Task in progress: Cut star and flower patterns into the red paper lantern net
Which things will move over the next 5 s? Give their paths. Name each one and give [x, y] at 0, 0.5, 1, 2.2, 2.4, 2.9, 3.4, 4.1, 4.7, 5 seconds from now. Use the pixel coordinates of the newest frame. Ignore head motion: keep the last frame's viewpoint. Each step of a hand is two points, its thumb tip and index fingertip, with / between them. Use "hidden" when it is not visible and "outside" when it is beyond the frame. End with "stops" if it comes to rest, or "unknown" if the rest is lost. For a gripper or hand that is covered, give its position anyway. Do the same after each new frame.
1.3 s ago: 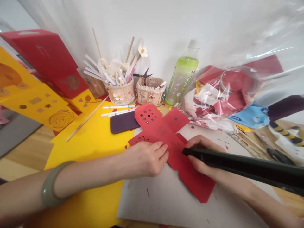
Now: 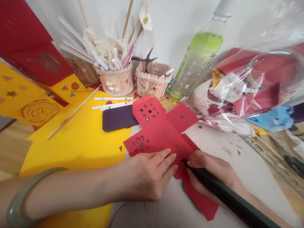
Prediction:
dark green utility knife: [227, 195] [224, 193] [227, 193] [237, 187] [237, 188] [235, 193] [234, 192] [235, 193] [270, 178] [293, 180]
left hand: [168, 177]/[177, 166] [167, 177]/[176, 165] [167, 177]/[176, 166] [168, 178]/[177, 168] [168, 177]/[177, 167] [167, 177]/[176, 166] [167, 176]/[177, 165] [166, 176]/[177, 166] [171, 130]/[182, 118] [176, 119]/[188, 99]
right hand: [190, 166]/[191, 170] [192, 168]/[193, 173] [192, 169]/[194, 174] [191, 161]/[192, 161] [191, 162]/[193, 162] [192, 164]/[194, 165] [192, 165]/[194, 165] [193, 167]/[196, 169] [200, 167]/[203, 165] [203, 175]/[205, 175]

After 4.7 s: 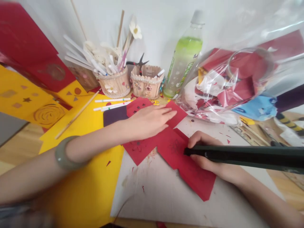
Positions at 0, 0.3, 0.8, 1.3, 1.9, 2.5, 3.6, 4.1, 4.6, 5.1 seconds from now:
red paper lantern net: [167, 139] [167, 138] [167, 138] [168, 138] [168, 139] [167, 139] [167, 138] [169, 138] [178, 151] [172, 145]
dark green utility knife: [245, 155] [261, 154] [263, 153] [253, 154] [242, 155] [245, 163] [261, 135] [280, 142] [296, 152] [254, 177]
left hand: [165, 124]/[175, 113] [170, 115]/[179, 96] [156, 112]/[169, 105] [169, 154]/[179, 147] [171, 153]/[180, 147] [171, 151]/[179, 147] [171, 150]/[178, 146] [175, 158]/[178, 153] [170, 178]/[174, 168] [165, 166]/[172, 161]
right hand: [191, 153]/[193, 151] [194, 160]/[195, 159] [190, 144]/[193, 142] [193, 141]/[194, 140] [193, 140]/[193, 142] [195, 144]/[196, 144] [210, 129]/[213, 129] [206, 133]/[207, 134] [214, 137]/[216, 137] [191, 157]/[192, 155]

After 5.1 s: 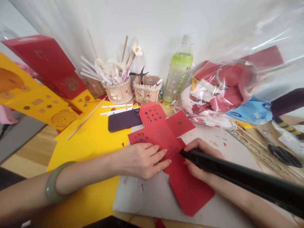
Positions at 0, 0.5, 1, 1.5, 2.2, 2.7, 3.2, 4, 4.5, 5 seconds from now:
dark green utility knife: [240, 174] [208, 176] [201, 172] [198, 172] [199, 173] [210, 167] [213, 170] [211, 172] stops
left hand: [162, 165]/[169, 161] [163, 163]/[169, 159] [163, 164]/[170, 159] [161, 163]/[170, 159] [162, 166]/[170, 158] [161, 165]/[169, 159] [158, 157]/[166, 158] stops
right hand: [186, 157]/[187, 155] [182, 158]/[183, 158] [182, 160]/[182, 159] [182, 160]/[182, 161] [181, 162]/[184, 165] [186, 158]/[188, 157] [181, 157]/[181, 159] stops

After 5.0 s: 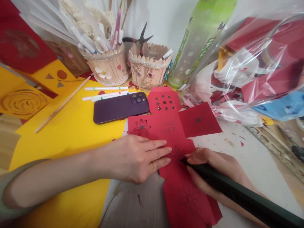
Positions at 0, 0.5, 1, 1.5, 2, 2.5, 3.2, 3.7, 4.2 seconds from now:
red paper lantern net: [175, 144] [175, 145] [174, 145] [173, 143] [169, 140] stops
dark green utility knife: [237, 193] [239, 193] [239, 194] [256, 175] [247, 179] [244, 183] [242, 188] [244, 185] [240, 188]
left hand: [161, 161]/[169, 159] [160, 162]/[170, 160] [160, 162]/[169, 160] [160, 173]/[171, 160] [168, 176]/[177, 159] [167, 175]/[177, 160] stops
right hand: [191, 163]/[191, 167] [193, 164]/[192, 168] [194, 165]/[194, 170] [206, 154]/[210, 154] [194, 154]/[195, 154] [193, 156]/[193, 155] [194, 157]/[194, 158] stops

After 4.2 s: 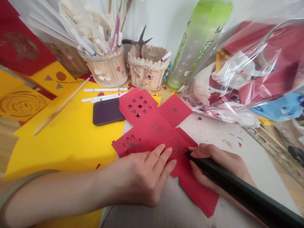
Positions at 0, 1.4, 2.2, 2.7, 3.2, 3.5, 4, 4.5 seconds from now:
red paper lantern net: [169, 141] [174, 142] [172, 141] [172, 141] [172, 142] [172, 142] [174, 146] [174, 146]
dark green utility knife: [237, 189] [242, 192] [228, 194] [223, 193] [225, 195] [233, 197] [267, 168] [270, 172]
left hand: [165, 175]/[175, 161] [161, 159]/[169, 161] [160, 158]/[166, 160] [158, 159]/[169, 159] [158, 157]/[168, 160] [159, 158]/[168, 159] [160, 161]/[167, 161] [159, 163]/[167, 160]
right hand: [193, 159]/[195, 160] [192, 166]/[194, 170] [187, 165]/[186, 169] [190, 167]/[190, 174] [189, 170]/[193, 182] [190, 172]/[193, 183] [218, 157]/[221, 152] [205, 150]/[211, 149]

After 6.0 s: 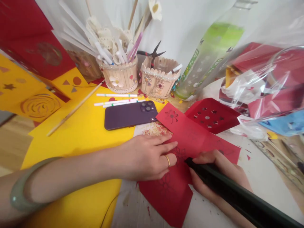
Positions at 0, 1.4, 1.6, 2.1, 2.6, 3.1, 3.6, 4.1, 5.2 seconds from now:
dark green utility knife: [235, 194] [215, 191] [215, 191] [245, 179] [232, 181] [228, 183] [227, 186] [227, 189] [230, 191]
left hand: [170, 167]/[169, 158] [168, 162]/[163, 162] [167, 161]/[162, 162] [170, 167]/[175, 155] [170, 166]/[176, 156] [169, 166]/[176, 156] stops
right hand: [192, 168]/[197, 166] [190, 167]/[195, 174] [191, 168]/[195, 173] [211, 164]/[214, 164] [192, 162]/[195, 162] [193, 164]/[194, 164] [191, 164]/[193, 167] stops

